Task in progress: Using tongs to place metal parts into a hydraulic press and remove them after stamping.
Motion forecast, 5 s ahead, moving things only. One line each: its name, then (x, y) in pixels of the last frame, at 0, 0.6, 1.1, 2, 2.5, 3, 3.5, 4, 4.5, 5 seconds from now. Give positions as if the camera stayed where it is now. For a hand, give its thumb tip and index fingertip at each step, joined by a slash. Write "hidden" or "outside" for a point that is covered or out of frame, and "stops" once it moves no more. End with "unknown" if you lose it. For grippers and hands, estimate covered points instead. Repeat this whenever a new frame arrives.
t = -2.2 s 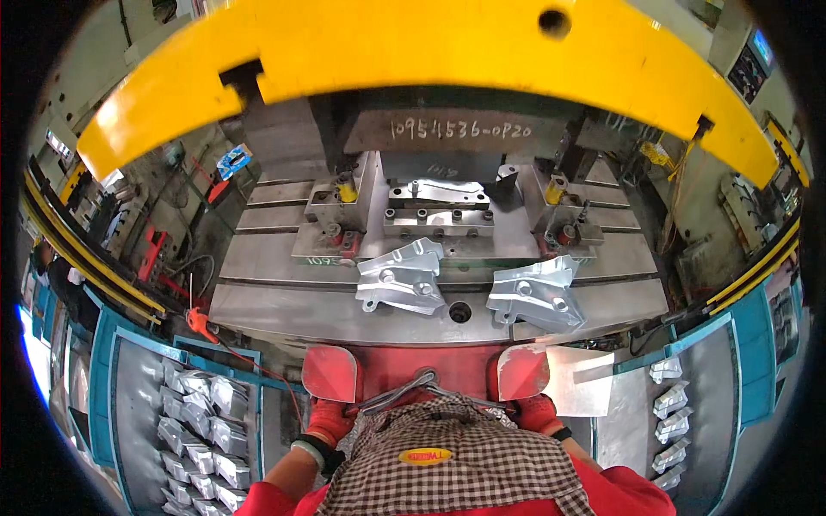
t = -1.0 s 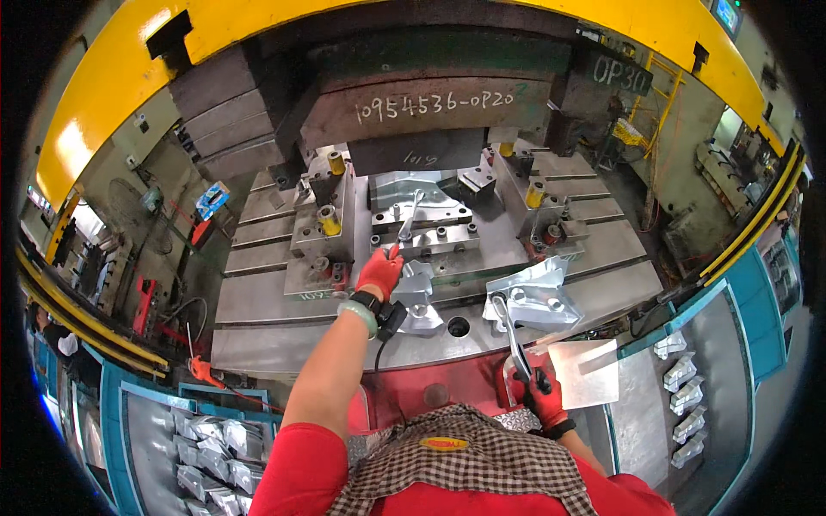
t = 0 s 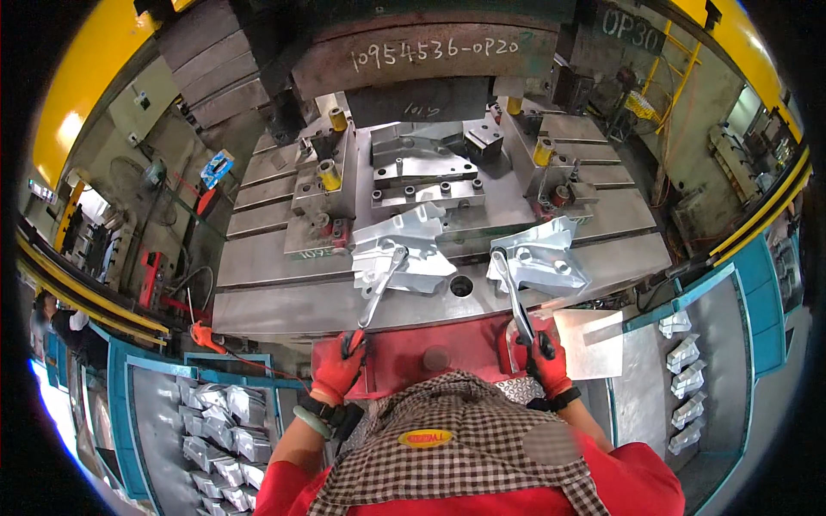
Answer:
steel tongs: (373, 299) (370, 305) (359, 315) (372, 318) (391, 382) (400, 376) (404, 376) (401, 375) (383, 224) (404, 179)
steel tongs: (518, 304) (545, 307) (536, 293) (434, 187) (472, 381) (477, 372) (482, 373) (483, 372) (511, 307) (514, 307)
stamped metal bracket: (538, 258) (538, 258) (524, 216) (412, 148) stops
left hand: (365, 353)/(360, 344) (365, 357)/(349, 350) (353, 364)/(350, 354) (364, 365)/(355, 353) (365, 420)/(359, 407) (368, 409)/(361, 390) (371, 402)/(363, 385) (367, 400)/(359, 390) (368, 267)/(363, 265) (393, 211)/(382, 211)
right hand: (531, 340)/(533, 342) (553, 347)/(533, 353) (545, 334)/(532, 339) (450, 214)/(461, 218) (515, 397)/(516, 389) (523, 389)/(522, 373) (523, 378)/(522, 360) (529, 385)/(530, 370) (524, 346)/(524, 344) (527, 343)/(527, 343)

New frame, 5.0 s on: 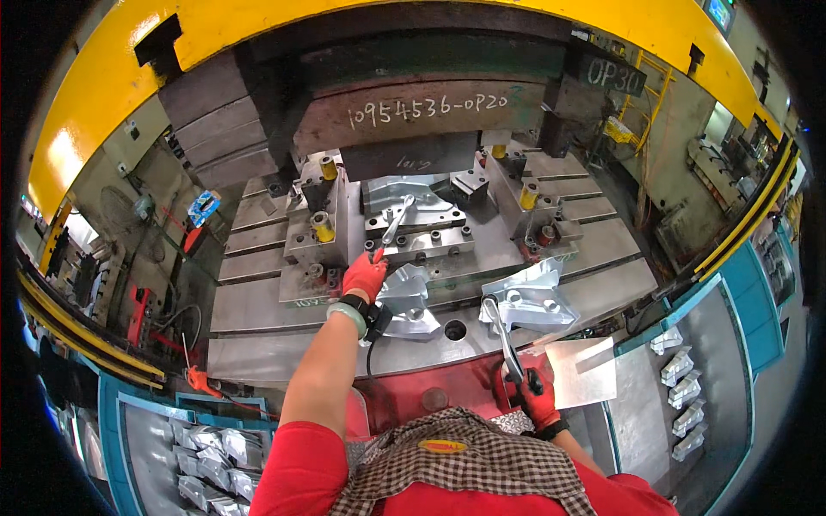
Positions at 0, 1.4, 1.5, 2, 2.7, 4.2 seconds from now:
steel tongs: (392, 227) (360, 368) (360, 367) (375, 368) (378, 374) (401, 421)
steel tongs: (506, 346) (536, 352) (535, 346) (437, 240) (441, 259) (474, 408)
stamped metal bracket: (528, 297) (530, 289) (527, 282) (411, 196) (401, 196) (401, 196)
left hand: (383, 259)/(372, 259) (354, 409)/(347, 399) (355, 410)/(347, 399) (363, 411)/(353, 400) (365, 418)/(357, 405) (371, 447)/(361, 428)
right hand: (521, 379)/(521, 378) (542, 385)/(525, 393) (542, 382)/(525, 390) (453, 269)/(446, 273) (466, 303)/(469, 298) (513, 414)/(518, 402)

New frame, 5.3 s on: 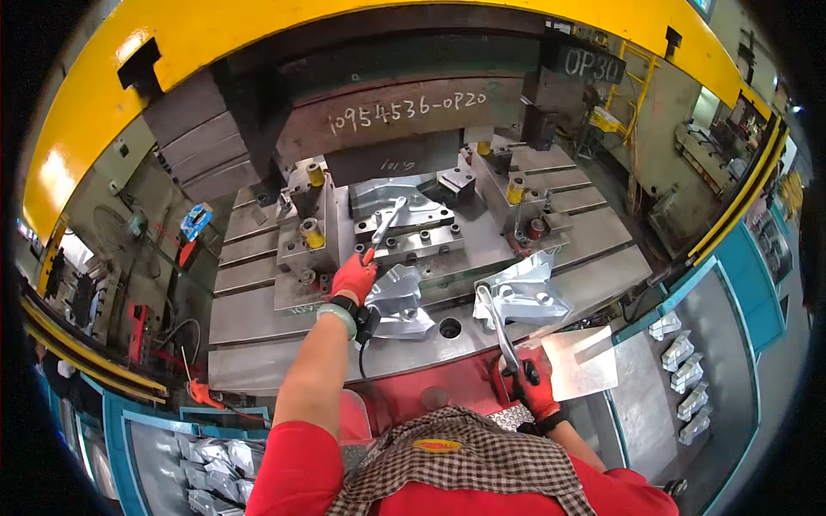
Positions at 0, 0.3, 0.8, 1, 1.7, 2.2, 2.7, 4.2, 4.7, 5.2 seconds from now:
steel tongs: (383, 228) (380, 254) (367, 354) (370, 356) (369, 364) (364, 363) (355, 355) (402, 425) (403, 420) (347, 323)
steel tongs: (502, 335) (501, 336) (497, 335) (521, 330) (536, 331) (427, 243) (424, 225) (478, 407) (476, 405) (521, 322)
stamped metal bracket: (394, 199) (394, 203) (388, 292) (387, 292) (387, 303) stops
stamped metal bracket: (521, 292) (521, 292) (521, 292) (521, 292) (521, 264) (395, 198) (400, 196) (395, 201) stops
left hand: (376, 264)/(365, 263) (371, 300)/(365, 296) (355, 402)/(344, 391) (367, 409)/(349, 393) (367, 416)/(356, 402) (358, 409)/(365, 405) (356, 403)/(370, 409) (369, 447)/(366, 432) (371, 444)/(367, 429) (340, 373)/(344, 374)
right hand: (517, 370)/(518, 373) (516, 371)/(519, 371) (516, 370)/(517, 372) (529, 369)/(516, 376) (545, 369)/(534, 376) (447, 266)/(439, 275) (439, 253)/(441, 256) (518, 409)/(519, 398) (516, 409)/(515, 394) (525, 362)/(518, 368)

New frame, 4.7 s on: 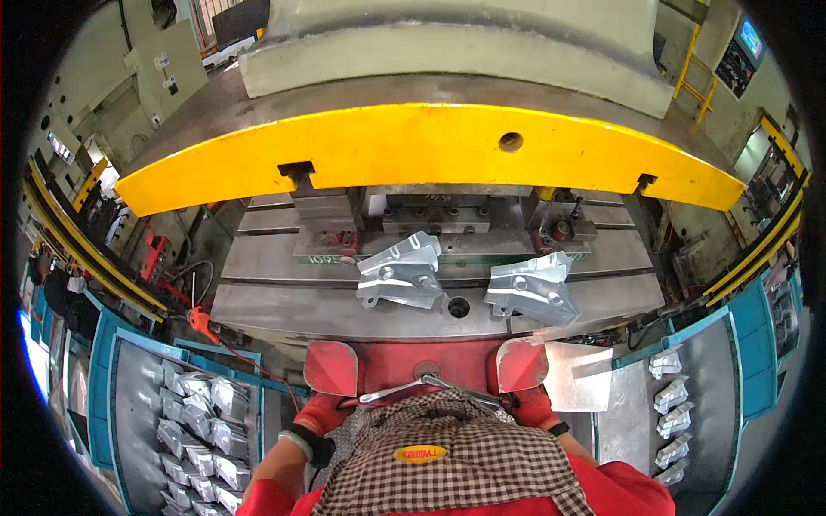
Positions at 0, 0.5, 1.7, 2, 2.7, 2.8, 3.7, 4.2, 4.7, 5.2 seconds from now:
steel tongs: (390, 391) (359, 279) (372, 306) (360, 318) (360, 336) (360, 334) (372, 341) (359, 380) (438, 376) (386, 400)
steel tongs: (465, 391) (526, 317) (511, 322) (513, 320) (535, 342) (525, 315) (455, 214) (472, 365) (464, 390) (467, 394)
stamped metal bracket: (429, 173) (429, 173) (416, 245) (401, 263) stops
stamped metal bracket: (532, 286) (532, 286) (532, 286) (532, 286) (534, 267) (517, 242) (436, 172) (436, 179) stops
left hand: (352, 407)/(352, 392) (341, 326)/(344, 329) (342, 356)/(352, 344) (346, 368)/(341, 352) (345, 384)/(336, 374) (345, 384)/(336, 375) (356, 387)/(346, 372) (342, 410)/(339, 400) (382, 364)/(380, 347) (347, 407)/(343, 386)
right hand: (503, 403)/(505, 388) (522, 358)/(514, 362) (515, 364)/(512, 366) (519, 357)/(508, 362) (537, 377)/(520, 386) (525, 357)/(514, 364) (458, 239)/(459, 247) (495, 397)/(496, 394) (489, 403)/(498, 384) (504, 408)/(507, 391)

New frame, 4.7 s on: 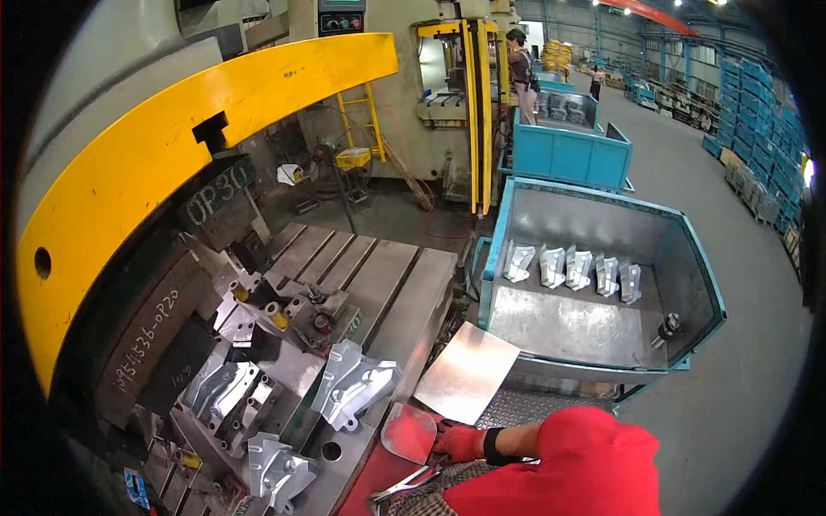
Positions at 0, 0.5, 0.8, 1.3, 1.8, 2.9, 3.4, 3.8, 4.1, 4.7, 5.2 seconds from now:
steel tongs: (391, 491) outside outside outside (231, 425) (288, 512) outside outside outside outside outside
steel tongs: (416, 479) (424, 475) (416, 478) (414, 467) (383, 413) (374, 418) (388, 412) (396, 413) (314, 407) (261, 389) (312, 431)
stamped metal bracket: (219, 384) (219, 384) (219, 384) (219, 384) (219, 384) (251, 457) (264, 476) stops
stamped metal bracket: (352, 384) (352, 384) (352, 384) (352, 384) (352, 384) (352, 384) (352, 384) (338, 381) (253, 383) (220, 374) (207, 394)
left hand: outside outside outside outside (246, 454)/(257, 461) outside outside outside outside outside outside
right hand: (441, 463)/(428, 448) (453, 453)/(439, 443) (448, 454)/(436, 444) (450, 447)/(448, 441) (418, 428)/(417, 429) (414, 433)/(409, 435) (421, 429)/(420, 440) (428, 427)/(428, 443) (347, 422)/(356, 430) (283, 405)/(287, 410) (355, 447)/(354, 445)

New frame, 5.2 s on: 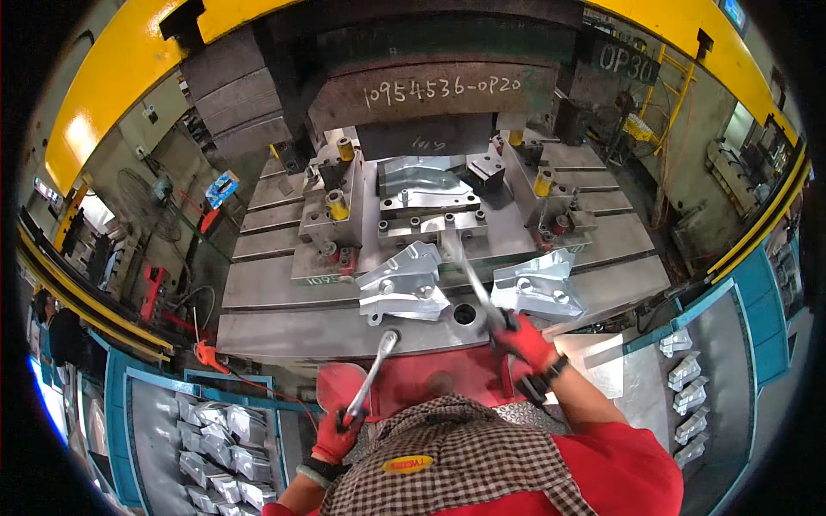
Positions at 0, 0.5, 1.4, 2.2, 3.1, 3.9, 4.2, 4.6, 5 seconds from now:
steel tongs: (366, 382) (402, 405) (406, 406) (394, 240) (389, 275) (372, 345) (375, 352) (385, 355) (393, 361)
steel tongs: (476, 286) (478, 402) (486, 399) (511, 333) (515, 331) (549, 333) (545, 347) (486, 256) (448, 216)
stamped metal bracket: (423, 177) (423, 177) (423, 177) (423, 177) (422, 215) (402, 279) stops
stamped metal bracket: (536, 284) (536, 284) (536, 284) (536, 284) (536, 284) (536, 284) (540, 284) (461, 194) (422, 176)
left hand: (362, 423)/(356, 412) (365, 432)/(364, 415) (371, 422)/(363, 405) (375, 280)/(374, 281) (373, 324)/(377, 321) (360, 393)/(351, 375) (364, 397)/(354, 387) (372, 403)/(359, 384) (374, 403)/(359, 382)
right hand: (492, 331)/(490, 328) (521, 410)/(518, 397) (524, 402)/(527, 391) (525, 372)/(529, 367) (528, 370)/(526, 364) (550, 372)/(532, 380) (549, 383)/(531, 391) (496, 296)/(491, 306) (456, 244)/(451, 253)

